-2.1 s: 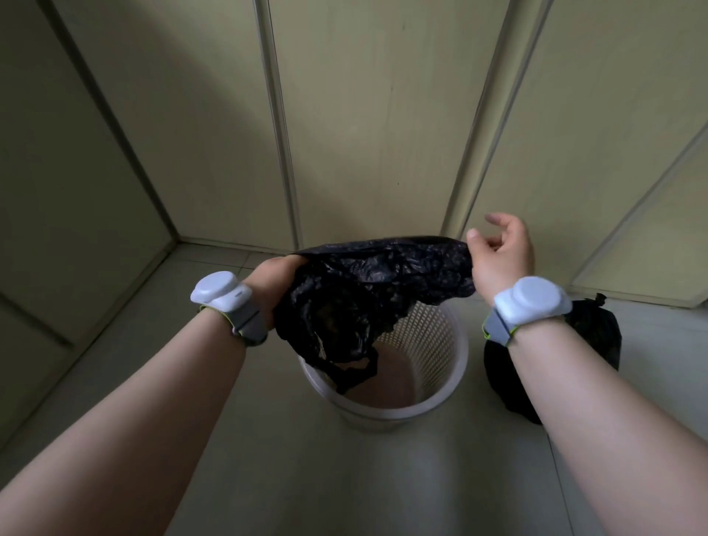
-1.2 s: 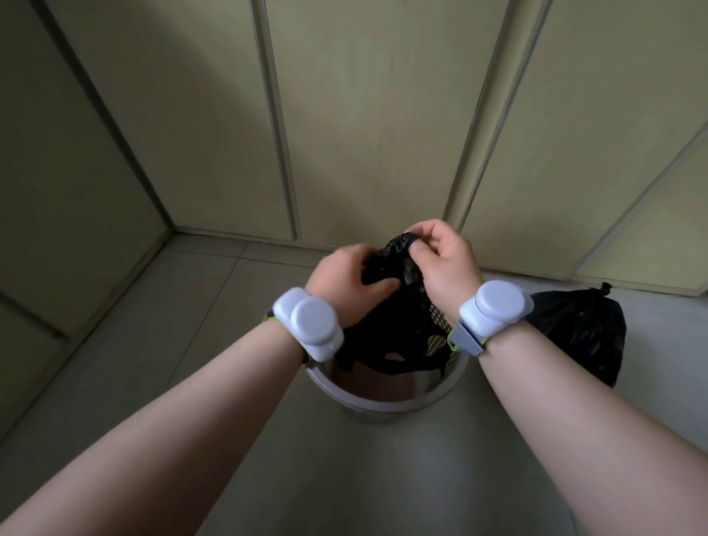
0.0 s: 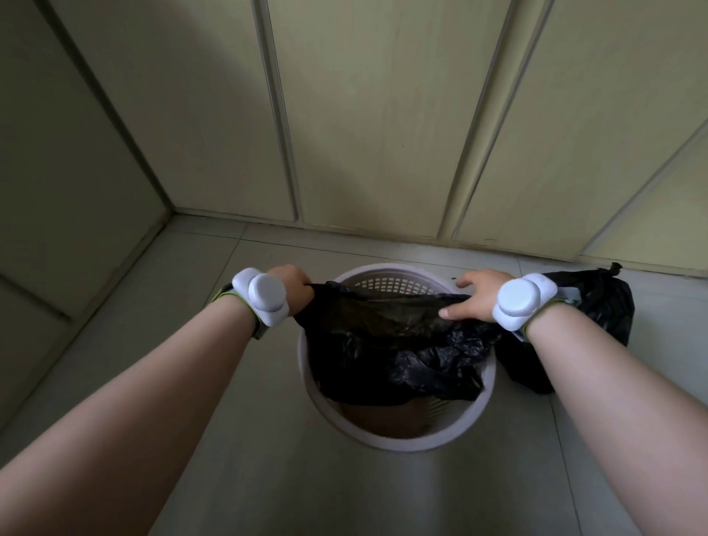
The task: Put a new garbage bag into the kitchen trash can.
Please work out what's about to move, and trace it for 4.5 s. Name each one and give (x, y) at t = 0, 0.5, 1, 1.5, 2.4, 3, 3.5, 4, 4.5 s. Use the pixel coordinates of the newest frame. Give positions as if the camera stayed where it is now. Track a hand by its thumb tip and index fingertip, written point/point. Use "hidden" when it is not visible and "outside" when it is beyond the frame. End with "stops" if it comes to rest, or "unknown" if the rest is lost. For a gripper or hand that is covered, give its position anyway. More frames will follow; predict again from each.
empty black garbage bag liner: (393, 345) (385, 338) (381, 316) (386, 321) (412, 309) (411, 316) (422, 338) (409, 345) (400, 360)
white perforated plastic trash can: (396, 370) (396, 370) (396, 370) (396, 370) (396, 370) (396, 370) (396, 370) (396, 370) (403, 417)
left hand: (305, 285)/(308, 294) (328, 268)/(328, 276) (314, 271)/(340, 264) (323, 291)/(322, 300) (431, 340)/(421, 336) (444, 352)/(433, 357) (423, 395)/(423, 387) (373, 401)/(377, 396) (358, 412)/(351, 399)
right hand: (439, 309)/(457, 281) (430, 297)/(433, 289) (447, 272)/(436, 263) (449, 273)/(449, 293) (488, 305)/(480, 292) (462, 366)/(466, 336) (490, 434)/(499, 431) (426, 457)/(432, 402) (436, 463)/(448, 466)

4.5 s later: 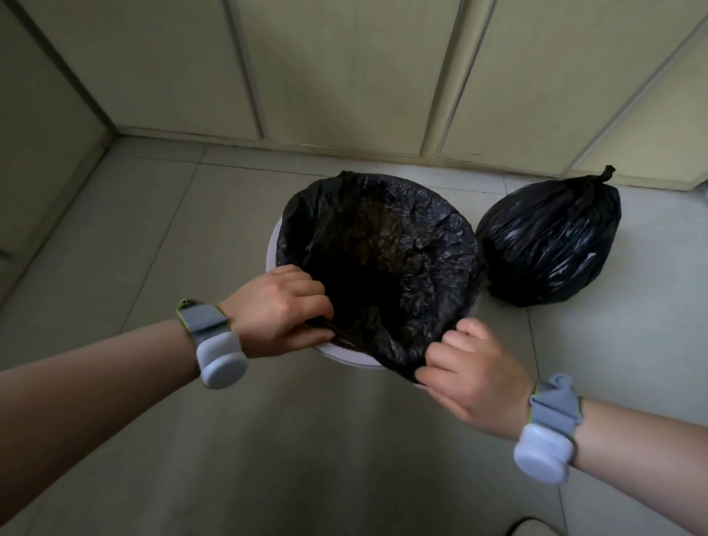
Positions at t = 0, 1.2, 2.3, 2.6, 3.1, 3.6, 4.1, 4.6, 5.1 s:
empty black garbage bag liner: (378, 269) (373, 250) (387, 295) (390, 305) (392, 333) (387, 342) (359, 268) (366, 269) (363, 206)
white perforated plastic trash can: (374, 279) (368, 265) (385, 294) (388, 304) (391, 332) (386, 341) (359, 272) (366, 275) (362, 223)
left hand: (334, 324)/(326, 312) (285, 309)/(276, 295) (291, 229)/(301, 199) (300, 212)/(306, 196) (316, 217)/(310, 220) (317, 210)/(323, 227) (293, 212)/(281, 178) (335, 373)/(320, 333) (341, 290)/(329, 262)
right hand: (416, 368)/(429, 370) (319, 363)/(324, 338) (391, 228)/(388, 184) (400, 206)/(396, 184) (404, 204)/(408, 209) (412, 193)/(408, 188) (376, 273)/(369, 254) (391, 307)/(425, 299) (356, 285)/(360, 269)

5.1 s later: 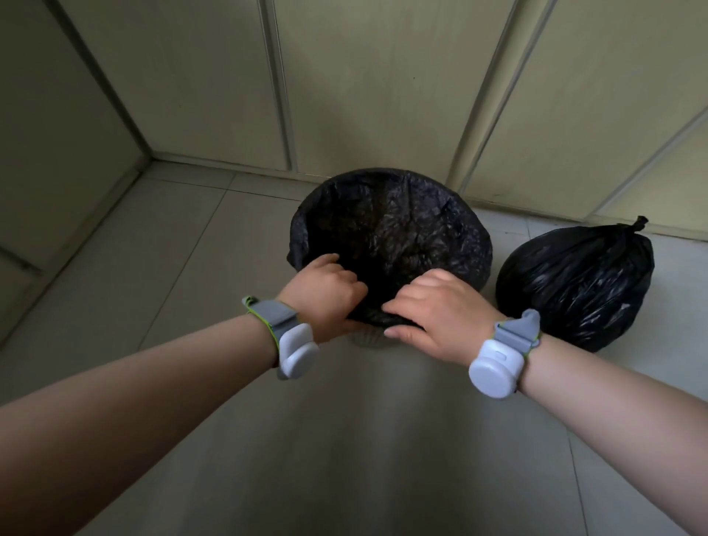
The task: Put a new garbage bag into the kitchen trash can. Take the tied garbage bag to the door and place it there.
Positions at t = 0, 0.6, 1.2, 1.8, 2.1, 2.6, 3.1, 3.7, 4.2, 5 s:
empty black garbage bag liner: (389, 243) (371, 213) (347, 211) (347, 211) (347, 211) (347, 211) (347, 211) (347, 211) (347, 211) hidden
white perforated plastic trash can: (387, 260) (370, 233) (342, 221) (342, 221) (342, 221) (342, 221) (342, 221) (342, 221) (342, 221) hidden
full tied black garbage bag: (575, 285) (575, 285) (575, 285) (558, 286) (561, 294) (567, 313) (580, 316) hidden hidden hidden
left hand: (367, 330)/(355, 300) (344, 309)/(372, 253) (535, 287)/(551, 241) (536, 290)/(539, 249) (538, 270)/(539, 223) (550, 268)/(553, 261) (562, 254)/(555, 214) unknown
right hand: (386, 327)/(388, 309) (410, 283)/(406, 241) (586, 274)/(594, 243) (572, 280)/(604, 250) (549, 308)/(538, 291) (564, 284)/(575, 249) (639, 286)/(624, 268) unknown

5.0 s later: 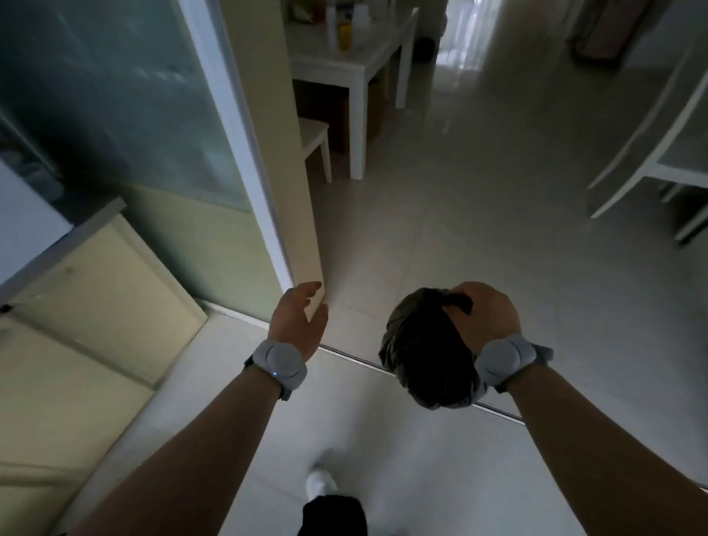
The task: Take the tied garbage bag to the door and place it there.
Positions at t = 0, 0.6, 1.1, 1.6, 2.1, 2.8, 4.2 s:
full tied black garbage bag: (429, 348) (443, 210) (503, 152) (480, 104) (515, 77) (505, 48) (507, 9)
left hand: (322, 305)/(318, 284) (402, 164)/(398, 153) (452, 110)/(448, 101) (451, 71)/(447, 65) (485, 49)/(482, 45) (486, 24)/(482, 21) outside
right hand: (444, 300)/(447, 307) (473, 173)/(475, 178) (516, 112)/(517, 117) (502, 71)/(502, 75) (529, 47)/(530, 51) (522, 24)/(522, 28) outside

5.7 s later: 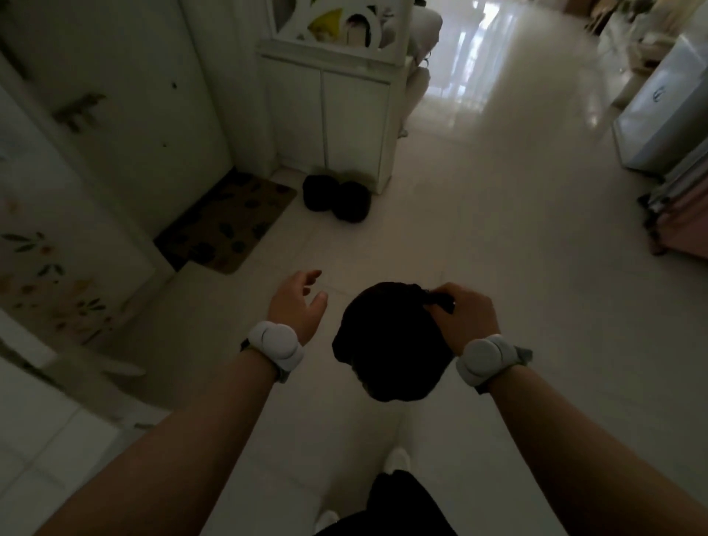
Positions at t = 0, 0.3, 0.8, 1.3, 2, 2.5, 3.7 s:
full tied black garbage bag: (393, 340) (395, 264) (355, 172) (320, 123) (306, 92) (280, 102) (284, 162)
left hand: (324, 286)/(318, 266) (322, 224)/(315, 212) (291, 161)/(283, 155) (279, 107)/(272, 104) (270, 95)/(263, 97) (255, 103)/(250, 106) (275, 159)/(273, 167)
right hand: (426, 297)/(427, 298) (406, 224)/(408, 225) (366, 147)/(366, 150) (333, 103)/(332, 104) (310, 79)/(308, 82) (285, 92)/(286, 98) (291, 162)/(291, 163)

